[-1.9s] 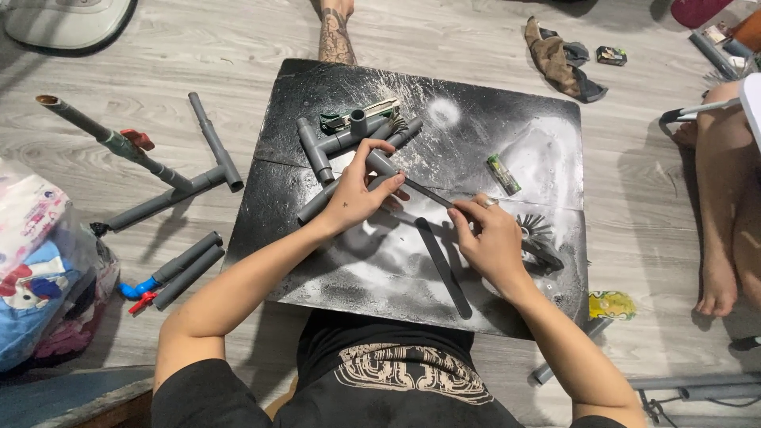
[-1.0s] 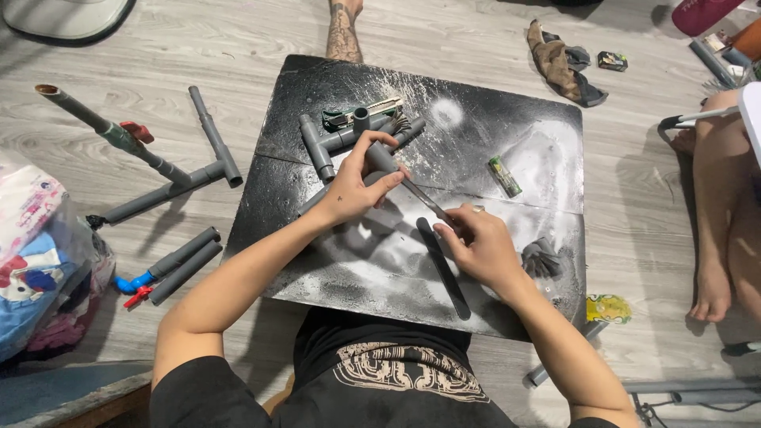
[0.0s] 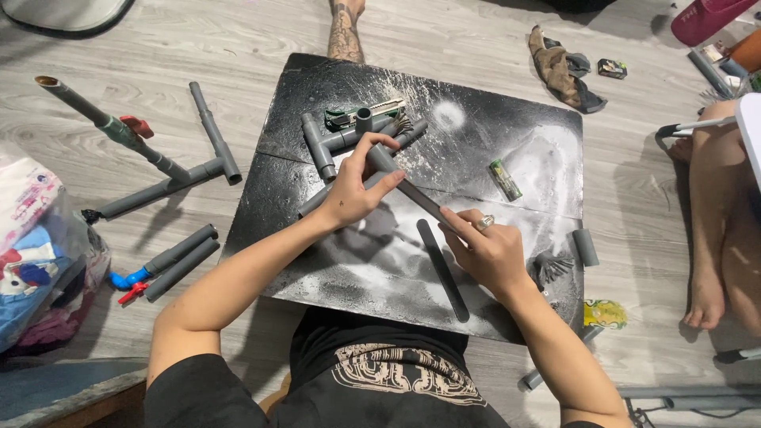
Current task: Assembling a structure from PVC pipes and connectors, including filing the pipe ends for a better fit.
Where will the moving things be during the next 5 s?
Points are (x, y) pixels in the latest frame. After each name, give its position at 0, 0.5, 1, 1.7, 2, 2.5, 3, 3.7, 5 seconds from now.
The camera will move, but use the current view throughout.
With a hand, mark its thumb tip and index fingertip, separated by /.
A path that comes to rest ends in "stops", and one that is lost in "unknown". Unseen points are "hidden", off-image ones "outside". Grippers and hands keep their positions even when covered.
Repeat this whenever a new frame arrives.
gray PVC tee connector: (382, 160) (379, 160) (358, 148) (374, 144) (360, 136) (353, 138) (338, 131) (344, 142) (379, 212)
metal file with black handle: (435, 210) (435, 210) (442, 213) (443, 203) (450, 205) (449, 209) (435, 199) (440, 205) (502, 271)
short gray PVC pipe: (584, 247) (584, 247) (584, 247) (584, 247) (584, 247) (632, 240) hidden hidden (416, 211)
left hand: (402, 172)/(394, 148) (400, 171)/(390, 146) (382, 152)/(370, 130) (391, 161)/(385, 130) (376, 147)/(368, 124) (369, 149)/(360, 127) (352, 139)/(347, 122) (354, 154)/(354, 136) (403, 228)/(393, 199)
right hand: (454, 221)/(441, 211) (452, 218)/(442, 207) (449, 219)/(443, 206) (458, 230)/(463, 207) (605, 226)/(621, 206) (604, 249)/(620, 246) (612, 222)/(626, 227) (603, 240)/(619, 232) (412, 224)/(410, 219)

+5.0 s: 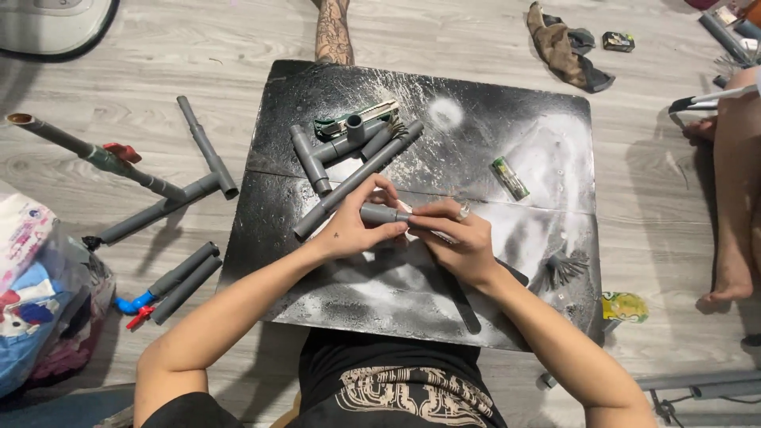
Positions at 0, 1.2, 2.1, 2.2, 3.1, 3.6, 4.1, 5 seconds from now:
gray PVC tee connector: (378, 214) (386, 206) (383, 203) (383, 204) (385, 193) (385, 183) (386, 179) (381, 184)
left hand: (404, 229)/(391, 199) (411, 223)/(397, 201) (408, 220)/(393, 200) (409, 220)/(394, 202) (403, 210)/(393, 177) (386, 184)/(388, 145) (395, 196)/(408, 182) (395, 204)/(411, 195)
right hand: (413, 225)/(410, 221) (415, 224)/(411, 214) (410, 226)/(419, 210) (413, 224)/(421, 209) (414, 221)/(420, 205) (411, 226)/(436, 221) (417, 217)/(431, 201) (415, 223)/(416, 200)

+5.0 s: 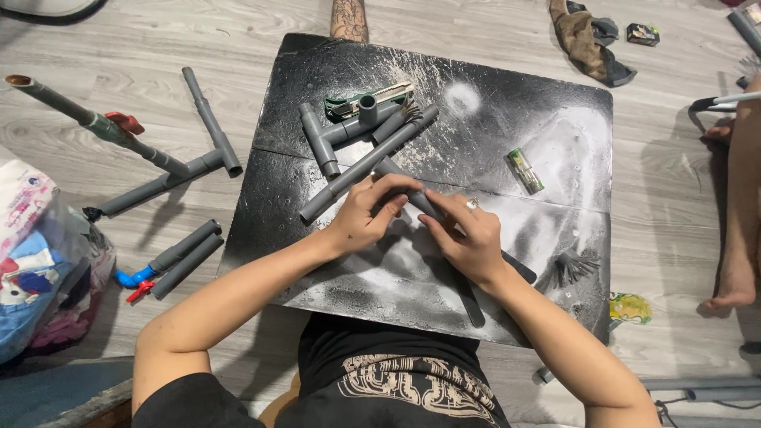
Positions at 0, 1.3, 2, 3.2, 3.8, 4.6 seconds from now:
gray PVC tee connector: (391, 172) (396, 178) (398, 178) (399, 186) stops
left hand: (405, 194)/(423, 186) (410, 199)/(428, 184) (411, 201)/(430, 178) (414, 204)/(426, 188) (408, 198)/(398, 141) (409, 202)/(410, 169)
right hand: (425, 214)/(427, 191) (428, 219)/(423, 197) (423, 220)/(424, 196) (425, 215)/(442, 205) (422, 216)/(432, 200) (421, 221)/(429, 200)

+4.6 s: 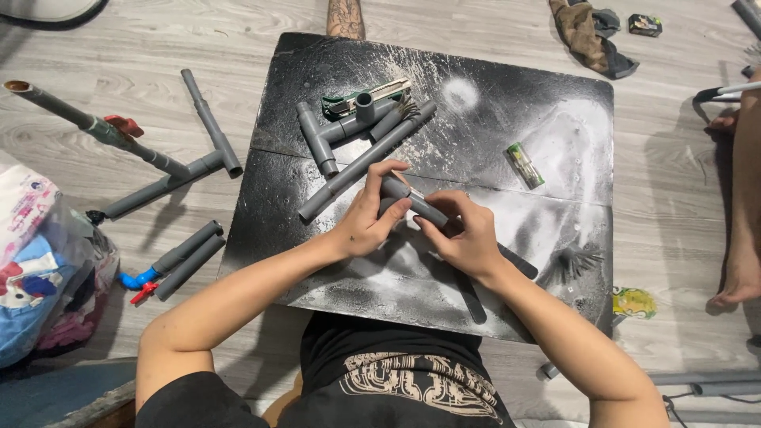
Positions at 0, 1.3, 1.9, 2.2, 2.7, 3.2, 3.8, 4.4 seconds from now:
gray PVC tee connector: (394, 189) (382, 181) (367, 165) (366, 168) (378, 169) (368, 159) (366, 161) (390, 184)
short gray PVC pipe: (429, 212) (440, 219) (435, 199) (438, 200) (431, 206) (429, 191) (423, 199) (433, 210)
left hand: (406, 200)/(406, 167) (397, 181)/(405, 156) (413, 199)/(407, 192) (405, 187)/(402, 193) (424, 215)/(423, 187) (415, 195)/(412, 180) (412, 189)/(410, 179) (423, 227)/(415, 215)
right hand: (419, 219)/(427, 198) (429, 205)/(448, 226) (424, 203)/(440, 188) (426, 206)/(444, 192) (427, 213)/(435, 204) (434, 200)/(444, 190) (421, 211)/(427, 191) (439, 205)/(432, 185)

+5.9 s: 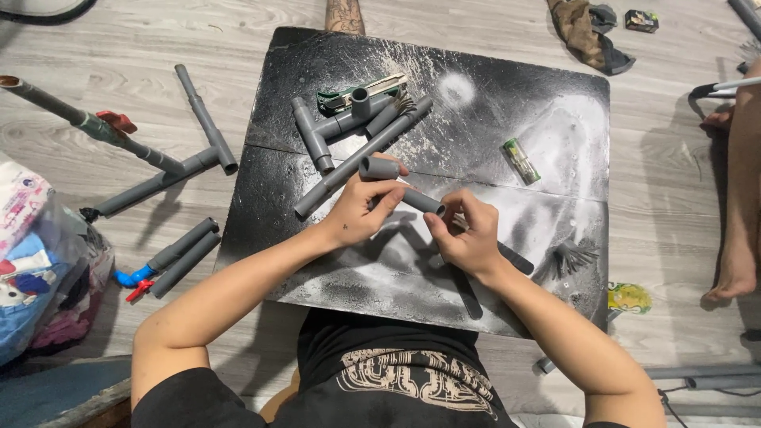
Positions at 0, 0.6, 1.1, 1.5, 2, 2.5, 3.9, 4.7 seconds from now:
gray PVC tee connector: (379, 170) (377, 173) (383, 172) (413, 201) (402, 208) stops
short gray PVC pipe: (423, 202) (437, 208) (445, 195) (451, 192) (441, 191) (438, 196) (437, 208) (437, 226)
gray PVC assembly with two tees: (337, 124) (337, 124) (337, 124) (337, 124) (337, 124) (337, 124) (372, 154) (391, 186)
left hand: (406, 182)/(416, 196) (418, 209)/(419, 192) (393, 189)/(427, 176) (415, 220)/(421, 165) (392, 182)/(401, 166) (365, 138)/(368, 135) (370, 153)/(382, 156) (397, 184)/(402, 189)
right hand: (423, 212)/(439, 210) (422, 207)/(432, 194) (433, 195)/(445, 180) (432, 189)/(444, 180) (429, 193)/(429, 167) (423, 196)/(425, 175) (428, 214)/(425, 194) (425, 210)/(428, 197)

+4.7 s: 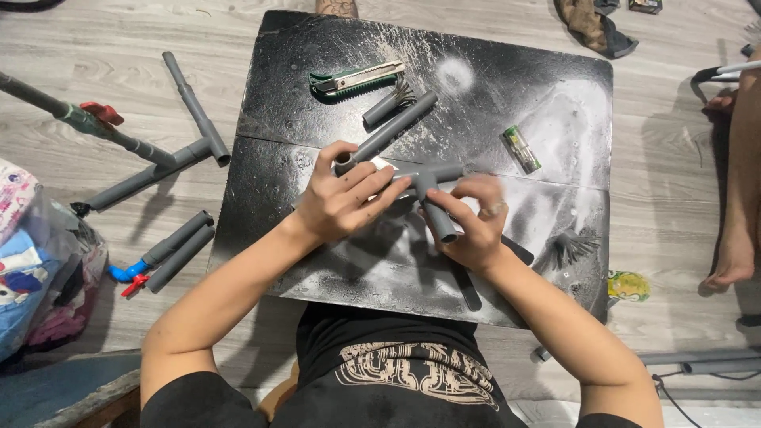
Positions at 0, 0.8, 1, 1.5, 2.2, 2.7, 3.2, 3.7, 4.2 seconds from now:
short gray PVC pipe: (440, 221) (446, 219) (433, 234) (443, 210) (460, 177) (454, 163) (447, 148) stops
gray PVC assembly with two tees: (392, 178) (405, 179) (400, 184) (397, 179) (391, 157) (393, 167) (427, 184) (422, 186) (412, 190)
left hand: (399, 177)/(403, 182) (405, 188)/(388, 125) (411, 201)/(402, 171) (408, 192)/(391, 165) (390, 154)/(367, 144) (403, 171)/(379, 153) (404, 182)/(417, 166) (403, 193)/(418, 176) (399, 195)/(412, 178)
right hand: (426, 204)/(430, 190) (424, 210)/(434, 191) (420, 212)/(416, 202) (420, 200)/(428, 181) (446, 176)/(453, 167) (429, 192)/(432, 165) (479, 167)/(459, 153) (482, 175)/(466, 160) (454, 191)/(448, 169)

